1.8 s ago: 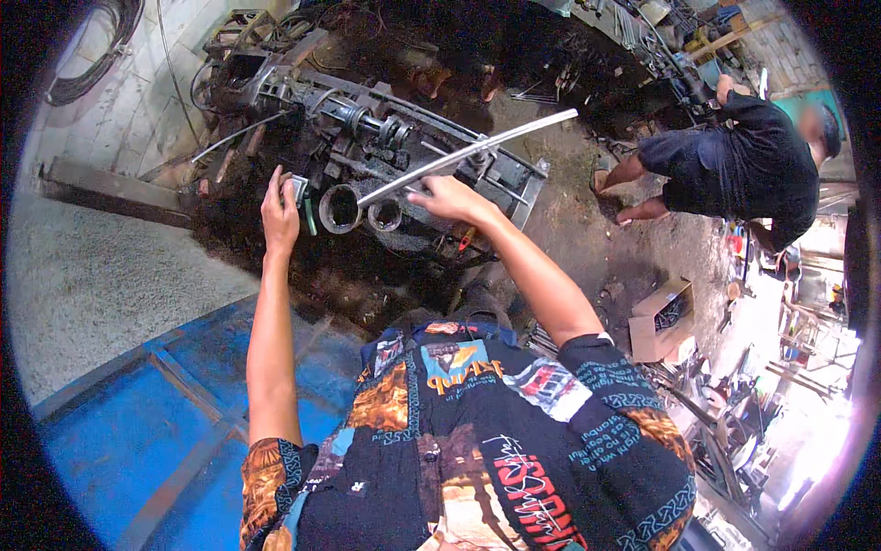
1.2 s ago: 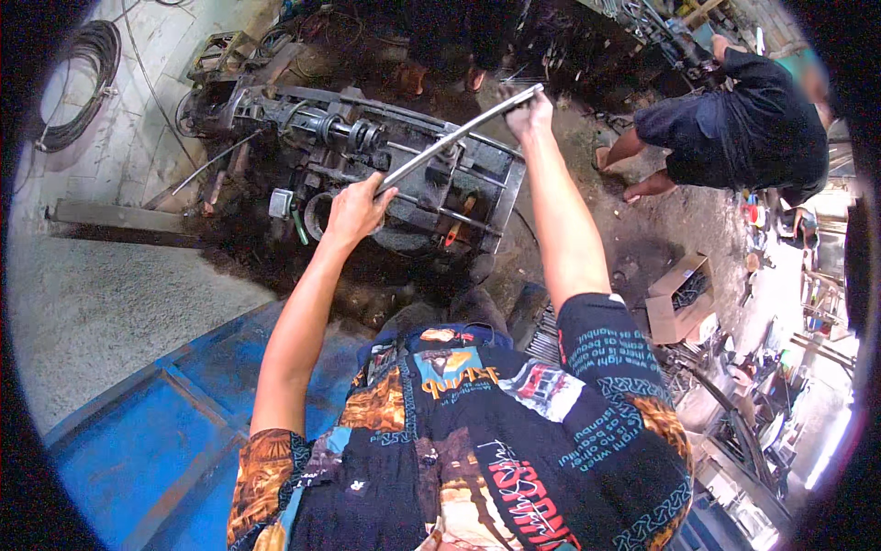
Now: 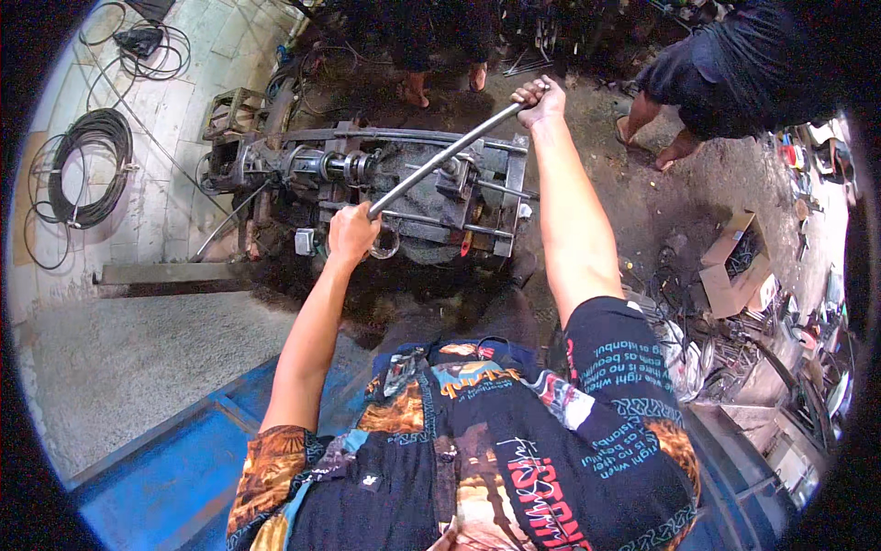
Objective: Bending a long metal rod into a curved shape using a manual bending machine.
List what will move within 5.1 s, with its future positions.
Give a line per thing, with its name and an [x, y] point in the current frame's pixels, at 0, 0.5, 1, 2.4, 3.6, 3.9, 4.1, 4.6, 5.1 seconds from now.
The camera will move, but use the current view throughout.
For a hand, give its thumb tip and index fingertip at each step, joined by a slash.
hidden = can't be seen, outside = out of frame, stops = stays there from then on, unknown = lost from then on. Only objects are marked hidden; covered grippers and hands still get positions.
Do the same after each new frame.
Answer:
long thick steel bar: [449, 150] [464, 158] stops
small wooden-handled brush: [467, 242] [467, 242] [467, 242] [479, 246] [410, 207] [408, 171] [406, 183] [408, 200] [489, 244]
left hand: [380, 212]/[369, 213] [380, 174]/[368, 173] [388, 142]/[381, 138] [340, 213]/[318, 176] [342, 229]/[321, 198] [341, 232]/[321, 201] [343, 233]/[322, 200] [344, 236]/[325, 205] [354, 236]/[341, 205]
right hand: [543, 75]/[545, 88] [594, 126]/[589, 139] [613, 177]/[603, 188] [480, 253]/[480, 255] [406, 225]/[425, 207] [407, 200]/[422, 178] [406, 210]/[422, 189] [419, 221]/[429, 218] [489, 253]/[484, 252]

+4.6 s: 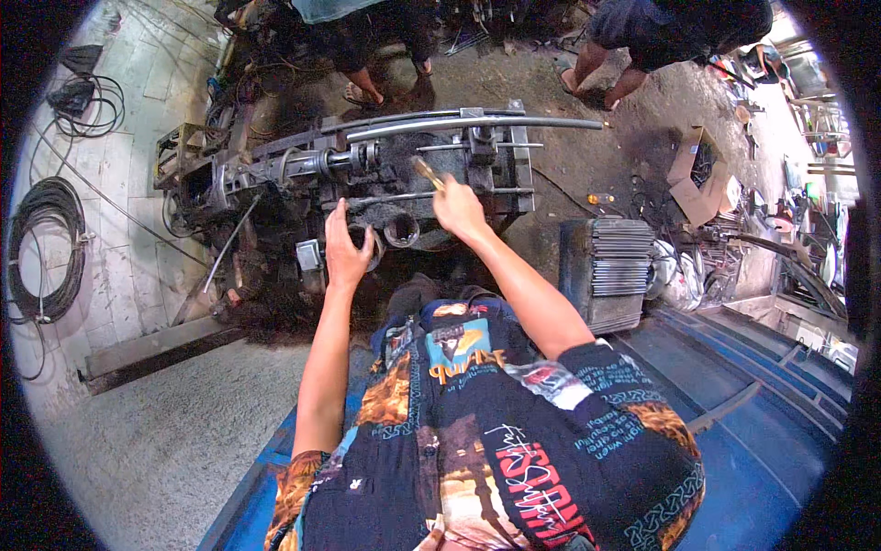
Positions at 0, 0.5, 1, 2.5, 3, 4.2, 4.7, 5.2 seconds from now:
small wooden-handled brush: [428, 174] [499, 206] [498, 205] hidden hidden hidden hidden hidden
thin metal rod: [230, 241] [230, 241] [230, 241] [241, 249] [179, 268] [181, 244] [185, 233] [184, 219]
dark greasy rag: hidden hidden hidden hidden [193, 248] [201, 241] [180, 202] [185, 193]
left hand: [369, 228]/[342, 199] [381, 223]/[361, 193] [368, 235]/[344, 207] [210, 244]/[199, 226] [195, 255]/[186, 242] [199, 248]/[196, 236] [182, 209]/[171, 204] [189, 199]/[183, 201]
right hand: [443, 193]/[448, 190] [499, 215]/[494, 215] [490, 218]/[487, 223] [276, 207]/[283, 210] [229, 226]/[229, 228] [221, 245]/[230, 228] [225, 221]/[236, 210] [228, 210]/[236, 205]

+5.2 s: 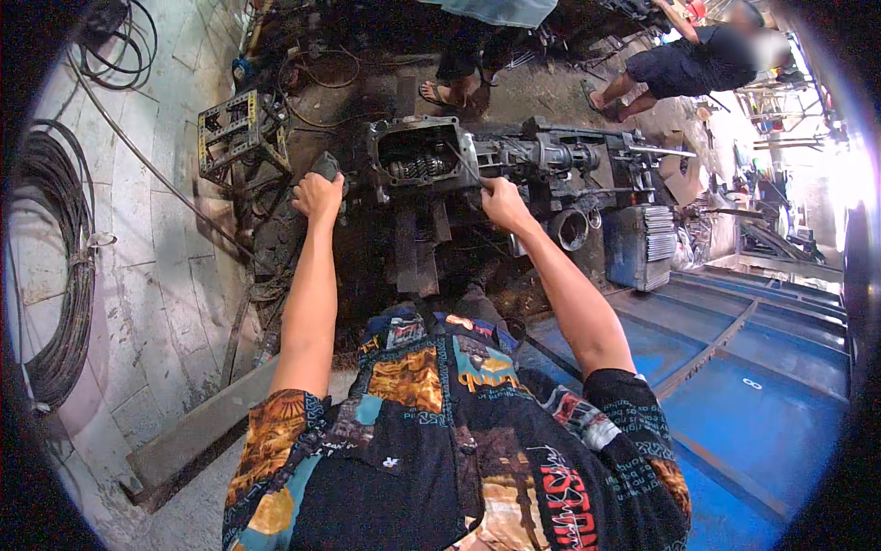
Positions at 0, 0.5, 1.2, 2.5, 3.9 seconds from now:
thin metal rod: [482, 186] [482, 169] [483, 180] [453, 216] [472, 198]
right hand: [483, 187]/[482, 184] [486, 177]/[482, 173] [483, 185]/[483, 179] [446, 202]/[440, 198] [464, 188]/[463, 185]

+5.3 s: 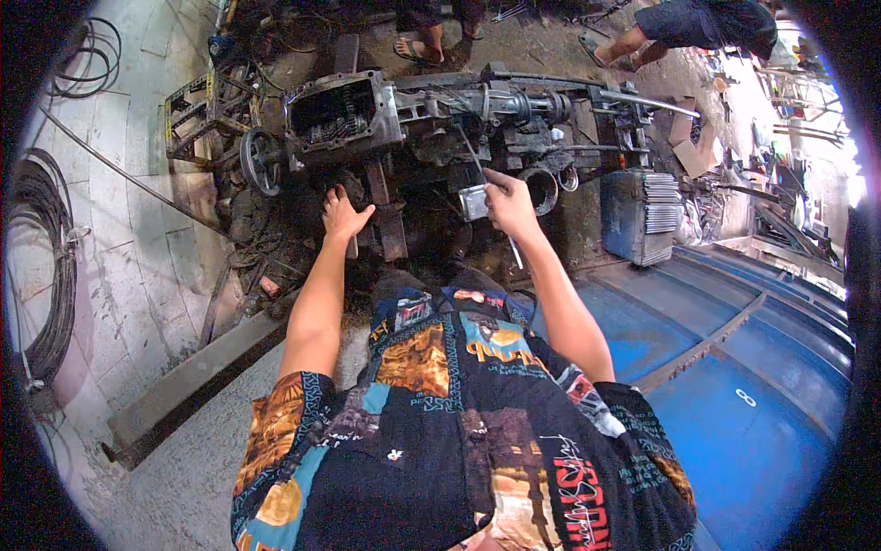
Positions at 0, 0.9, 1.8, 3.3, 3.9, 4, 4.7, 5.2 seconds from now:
thin metal rod: [491, 197] [482, 149] [484, 174] stops
green switch lever: hidden [499, 217] [499, 217] [468, 220] [490, 207] [499, 199] [513, 209] [513, 209]
sliding vise carriage: [622, 131] [622, 131] [622, 131] [622, 131] [622, 131] [622, 131] [617, 119] [607, 120]
left hand: [370, 207]/[337, 185] [396, 191]/[375, 168] [468, 80]/[457, 47] [483, 222]/[481, 230] [496, 208]/[480, 222] [502, 192]/[484, 204] [504, 72]/[495, 71] [505, 72]/[494, 66]
right hand: [487, 188]/[485, 175] [466, 157]/[464, 155] [560, 118]/[568, 117] [634, 87]/[631, 93] [641, 93]/[641, 83] [652, 111]/[655, 100] [628, 95]/[617, 92] [617, 95]/[604, 93]

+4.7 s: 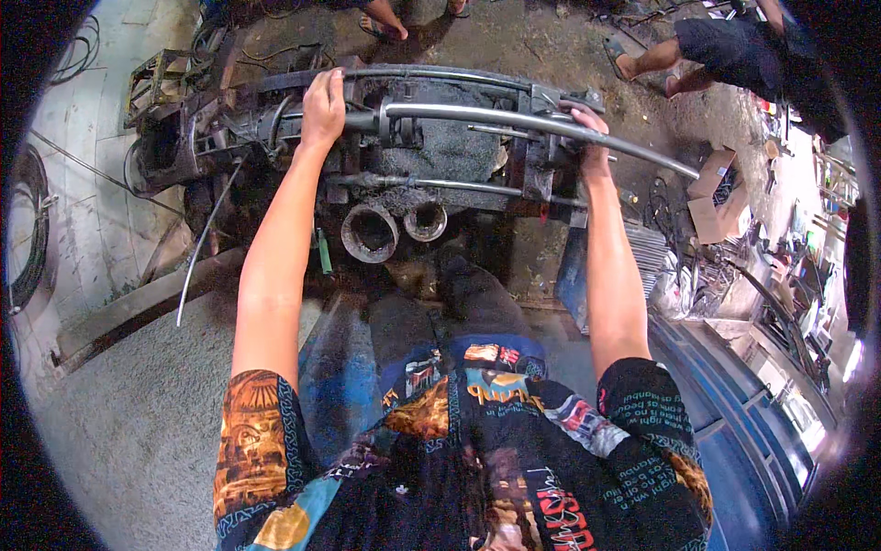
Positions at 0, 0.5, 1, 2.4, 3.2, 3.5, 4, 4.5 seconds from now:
long thick steel bar: [551, 125] [551, 125] [551, 125] [551, 125] [551, 125] [551, 125] [551, 125] [505, 113]
green switch lever: [324, 253] [324, 253] [324, 253] [324, 253] [324, 253] [324, 253] [314, 233] [326, 241]
sliding vise carriage: [546, 146] [525, 146] [504, 144] [493, 145] stops
left hand: [334, 74]/[338, 71] [329, 75]/[336, 65] [327, 74]/[333, 64] [329, 75]/[336, 60] [333, 71]/[333, 58] [339, 70]/[331, 58] [322, 226]/[304, 219] [336, 251]/[319, 237]
right hand: [575, 112]/[560, 105] [551, 108]/[532, 102] [524, 104]/[508, 100] [515, 108]/[497, 104] [514, 104]/[495, 101] [521, 102]/[513, 103] [510, 129]/[516, 121] [498, 90]/[518, 89]

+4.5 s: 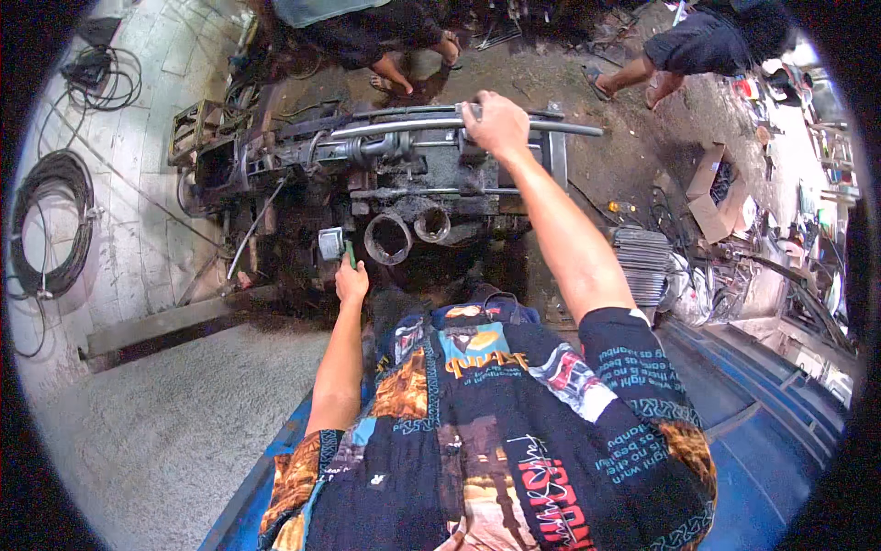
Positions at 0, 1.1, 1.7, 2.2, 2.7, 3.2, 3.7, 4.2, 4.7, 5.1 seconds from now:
small wooden-handled brush: hidden [505, 220] [418, 152] [420, 148] [422, 142] [420, 160] [420, 160] [418, 153] [507, 221] [522, 198]
right hand: [463, 108]/[479, 107] [508, 234]/[513, 232] [422, 180]/[428, 169] [423, 177]/[431, 162] [421, 170]/[429, 154] [420, 177]/[425, 173] [422, 189]/[429, 169] [420, 178]/[427, 163] [509, 235]/[512, 221] [516, 222]/[528, 205]

